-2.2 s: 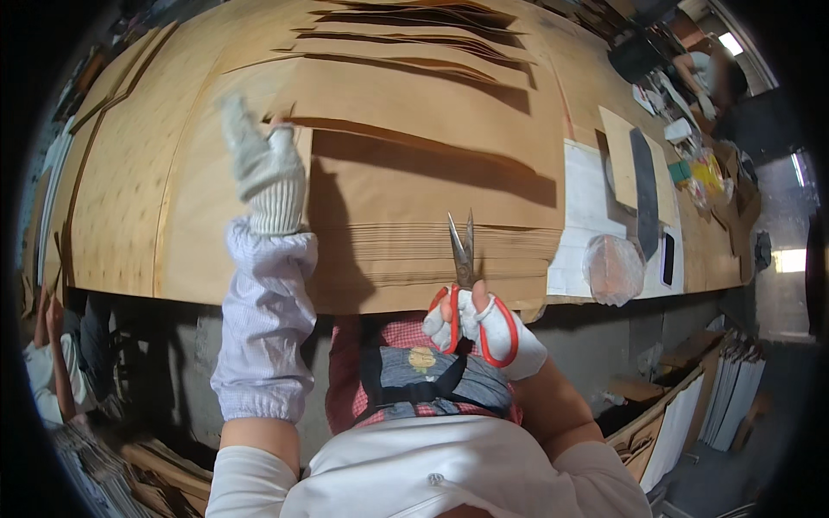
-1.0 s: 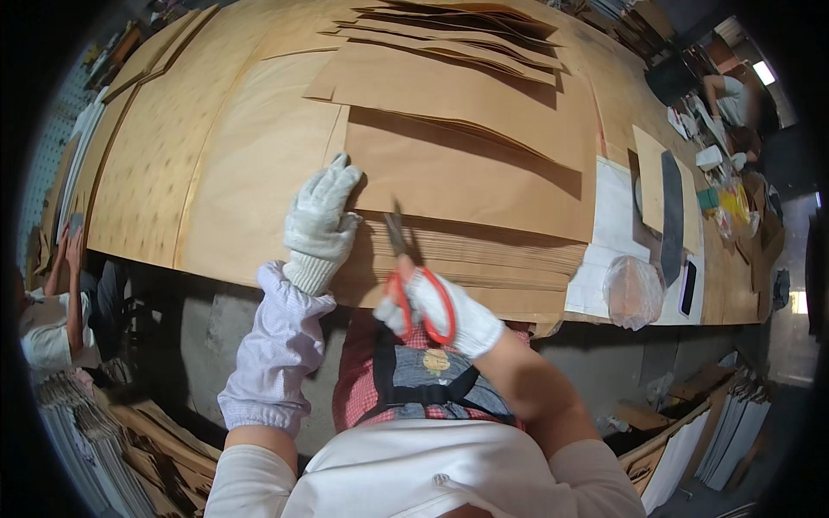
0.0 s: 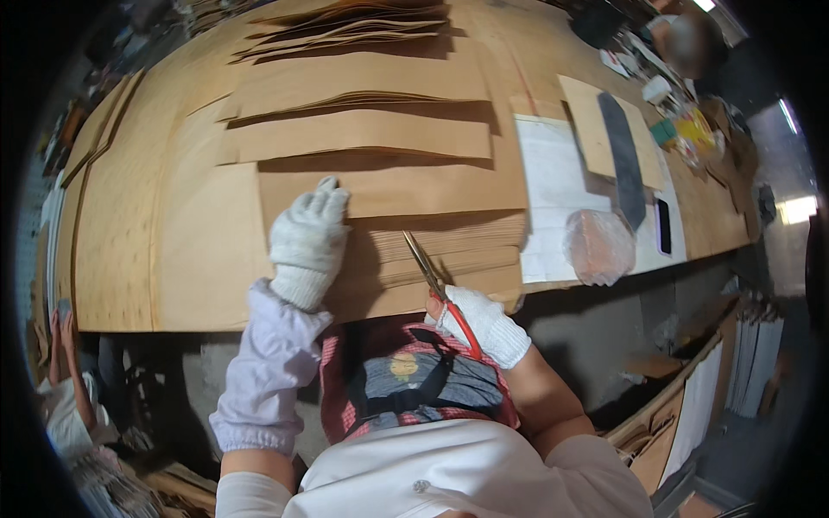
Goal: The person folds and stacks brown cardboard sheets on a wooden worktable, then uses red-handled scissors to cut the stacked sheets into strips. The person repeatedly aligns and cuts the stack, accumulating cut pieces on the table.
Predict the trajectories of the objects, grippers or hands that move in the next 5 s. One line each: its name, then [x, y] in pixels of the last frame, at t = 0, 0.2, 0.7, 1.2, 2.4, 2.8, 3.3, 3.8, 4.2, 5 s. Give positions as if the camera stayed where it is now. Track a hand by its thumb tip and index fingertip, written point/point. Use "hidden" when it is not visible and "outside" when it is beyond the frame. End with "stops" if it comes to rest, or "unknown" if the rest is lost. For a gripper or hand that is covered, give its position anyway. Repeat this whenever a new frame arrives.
red-handled scissors: [440, 291] [502, 260] [353, 282] [401, 282] [500, 253] [367, 275] [387, 281] [427, 279] [498, 254] [369, 277]
brown cardboard sheet: [391, 190] [398, 189] [381, 189] [346, 139] [359, 130] [359, 130] [359, 130] hidden hidden hidden
brown cardboard sheet: hidden hidden hidden [367, 205] [393, 189] [383, 188] [362, 157] [361, 131] stops
brown cardboard sheet: hidden hidden hidden hidden hidden hidden [361, 215] [391, 193] [395, 194] [372, 167]
left hand: [337, 229]/[340, 193] [332, 233]/[339, 192] [277, 245]/[270, 205] [237, 176]/[227, 141] [333, 231]/[333, 193] [275, 243]/[269, 203] [242, 184]/[236, 149] [341, 232]/[343, 194] [318, 233]/[322, 189] [256, 203]/[254, 164]
right hand: [435, 287]/[435, 304] [487, 255]/[485, 282] [353, 273]/[350, 315] [406, 280]/[387, 323] [489, 245]/[486, 277] [368, 264]/[362, 308] [391, 284]/[376, 320] [419, 278]/[421, 306] [486, 247]/[484, 274] [360, 286]/[356, 316]

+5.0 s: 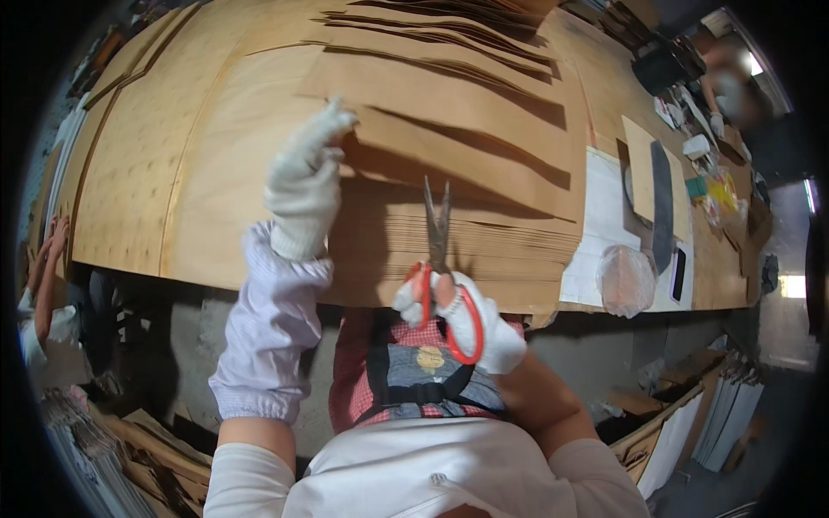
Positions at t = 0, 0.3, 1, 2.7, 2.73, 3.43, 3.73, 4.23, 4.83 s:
red-handled scissors: [439, 267] [481, 271] [479, 271] [475, 280] [479, 279] [542, 271] [530, 267] [373, 258] [471, 267]
brown cardboard sheet: [453, 158] [442, 137] [442, 137] hidden hidden hidden hidden hidden hidden
brown cardboard sheet: hidden [461, 193] [457, 195] [430, 121] [432, 130] [432, 130] [432, 130] [432, 130] hidden
brown cardboard sheet: hidden hidden hidden [456, 194] [456, 194] [463, 192] [450, 195] [450, 184] [433, 126]
left hand: [326, 161]/[339, 120] [390, 203]/[393, 155] [416, 219]/[419, 179] [308, 131]/[300, 96] [303, 141]/[287, 107] [388, 213]/[405, 177] [337, 209]/[341, 162] [337, 201]/[354, 161] [410, 231]/[414, 186]
right hand: [433, 274]/[413, 303] [495, 255]/[467, 299] [493, 254]/[464, 299] [480, 276]/[446, 317] [489, 272]/[456, 315] [530, 263]/[521, 290] [521, 266]/[500, 290] [367, 257]/[367, 296] [483, 256]/[457, 300]

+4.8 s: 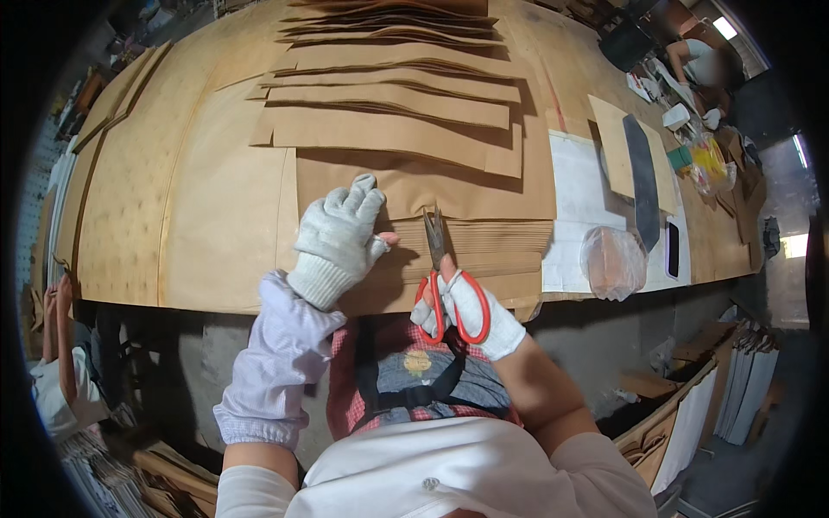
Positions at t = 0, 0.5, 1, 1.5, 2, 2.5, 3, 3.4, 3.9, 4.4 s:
red-handled scissors: [440, 267] [498, 277] [484, 261] [348, 270] [443, 270] [516, 265] [406, 269] [355, 266] [442, 262] [437, 263]
brown cardboard sheet: [425, 190] [416, 192] [413, 196] [424, 186] [394, 130] [394, 130] [394, 130] [394, 130] hidden hidden
brown cardboard sheet: hidden hidden hidden hidden [420, 195] [423, 191] [425, 190] [418, 186] [394, 135] [394, 135]
left hand: [378, 239]/[376, 195] [360, 225]/[372, 189] [303, 229]/[301, 183] [305, 220]/[314, 181] [357, 225]/[362, 180] [358, 227]/[369, 188] [304, 230]/[301, 186] [306, 206]/[316, 166] [376, 239]/[376, 192] [368, 224]/[375, 187]
right hand: [450, 254]/[430, 301] [491, 273]/[485, 295] [481, 261]/[463, 290] [337, 272]/[345, 305] [457, 254]/[434, 304] [499, 262]/[494, 281] [408, 263]/[398, 302] [350, 273]/[353, 303] [456, 248]/[435, 295] [435, 266]/[429, 302]

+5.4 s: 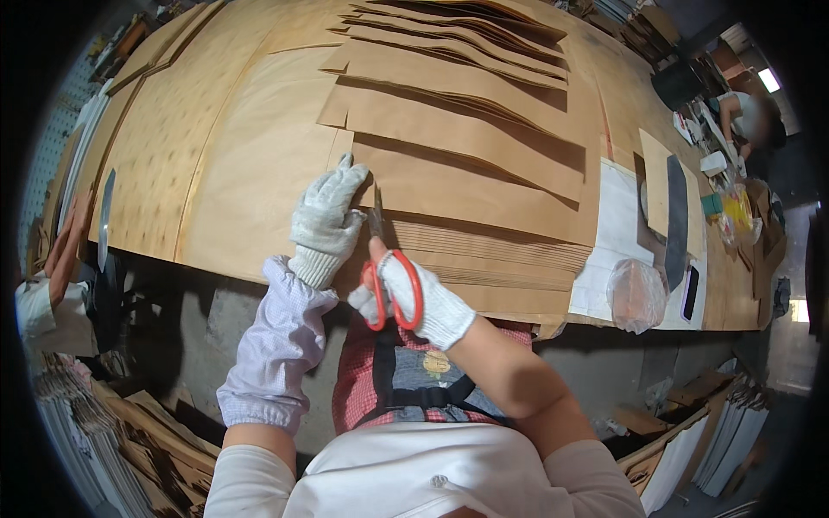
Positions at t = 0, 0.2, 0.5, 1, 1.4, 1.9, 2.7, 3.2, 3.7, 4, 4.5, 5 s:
red-handled scissors: [380, 246] [396, 255] [484, 281] [497, 295] [557, 284] [380, 248] [489, 273] [486, 272] [489, 270] [490, 296] [561, 283] [379, 248]
brown cardboard sheet: [471, 192] [473, 186] [457, 129] [456, 129] [456, 129] [456, 129] hidden hidden hidden hidden hidden hidden
brown cardboard sheet: hidden hidden [472, 201] [479, 197] [478, 200] [473, 193] [456, 130] stops
left hand: [355, 211]/[364, 173] [354, 192]/[378, 154] [316, 132]/[312, 98] [409, 217]/[425, 180] [379, 208]/[392, 164] [350, 209]/[365, 167] [427, 229]/[433, 190] [422, 225]/[433, 185] [425, 230]/[440, 189] [420, 218]/[438, 182] [390, 204]/[400, 160] [345, 209]/[364, 168]
right hand: [382, 240]/[375, 281] [389, 256]/[380, 294] [492, 279]/[460, 317] [496, 294]/[488, 314] [545, 279]/[533, 297] [372, 243]/[370, 279] [505, 263]/[470, 305] [482, 269]/[468, 306] [502, 259]/[475, 303] [486, 300]/[489, 311] [550, 280]/[536, 298] [369, 243]/[371, 281]

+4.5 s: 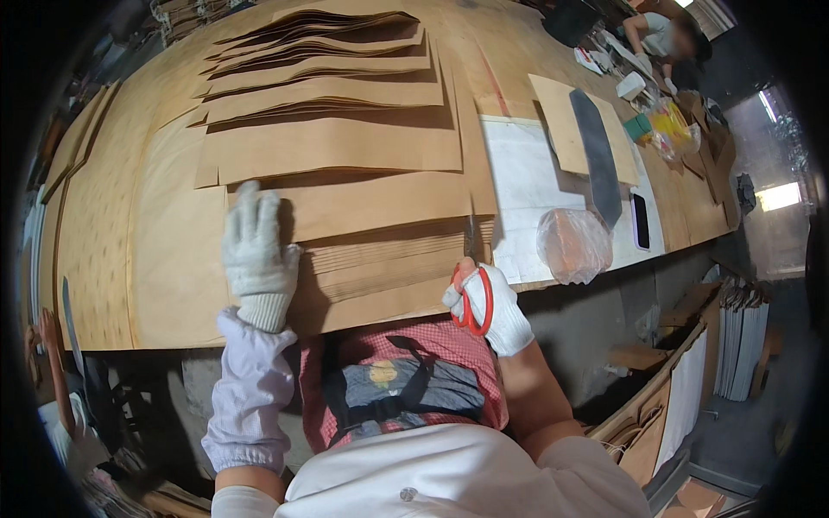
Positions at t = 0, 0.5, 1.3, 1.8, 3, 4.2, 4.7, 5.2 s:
red-handled scissors: [473, 260] [281, 286] [386, 280] [469, 260] [389, 291] [468, 262] [289, 285] [374, 294]
brown cardboard sheet: [363, 205] [357, 198] [333, 143] [333, 143] hidden hidden hidden hidden
brown cardboard sheet: hidden hidden [364, 200] [363, 199] [330, 149] [330, 149] [330, 149] hidden
brown cardboard sheet: hidden hidden hidden hidden [353, 217] [362, 210] [360, 206] [323, 138]
left hand: [280, 241]/[270, 199] [245, 260]/[246, 217] [314, 252]/[312, 213] [302, 250]/[306, 211] [237, 227]/[220, 189] [291, 249]/[294, 207] [245, 265]/[246, 220] [201, 188]/[177, 157]
right hand: [459, 261]/[452, 284] [269, 285]/[285, 319] [386, 274]/[385, 316] [460, 259]/[456, 289] [400, 283]/[383, 328] [461, 258]/[454, 287] [283, 285]/[293, 324] [379, 295]/[367, 336]

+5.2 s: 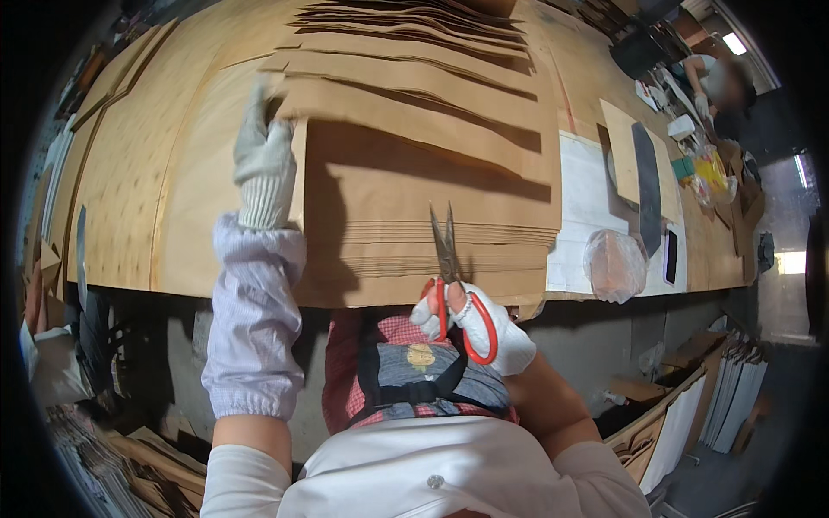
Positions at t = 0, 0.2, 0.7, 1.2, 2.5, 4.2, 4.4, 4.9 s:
red-handled scissors: [449, 275] [458, 270] [521, 276] [456, 269] [468, 287] [455, 269] [475, 286] [522, 264]
brown cardboard sheet: [412, 114] [422, 132] [422, 132] [422, 132] hidden hidden hidden hidden
brown cardboard sheet: [433, 198] [433, 198] [447, 186] [435, 188] [421, 142] hidden hidden hidden
brown cardboard sheet: hidden hidden hidden hidden [440, 193] [426, 135] stops
left hand: [283, 129]/[264, 90] [366, 209]/[374, 168] [380, 214]/[393, 185] [314, 217]/[314, 172] [373, 218]/[385, 185] [386, 222]/[396, 180] [377, 217]/[392, 182] [327, 211]/[329, 165]
right hand: [457, 277]/[430, 315] [472, 255]/[448, 299] [511, 270]/[497, 298] [461, 268]/[441, 299] [462, 285]/[462, 307] [455, 269]/[444, 306] [469, 291]/[467, 307] [510, 266]/[492, 289]

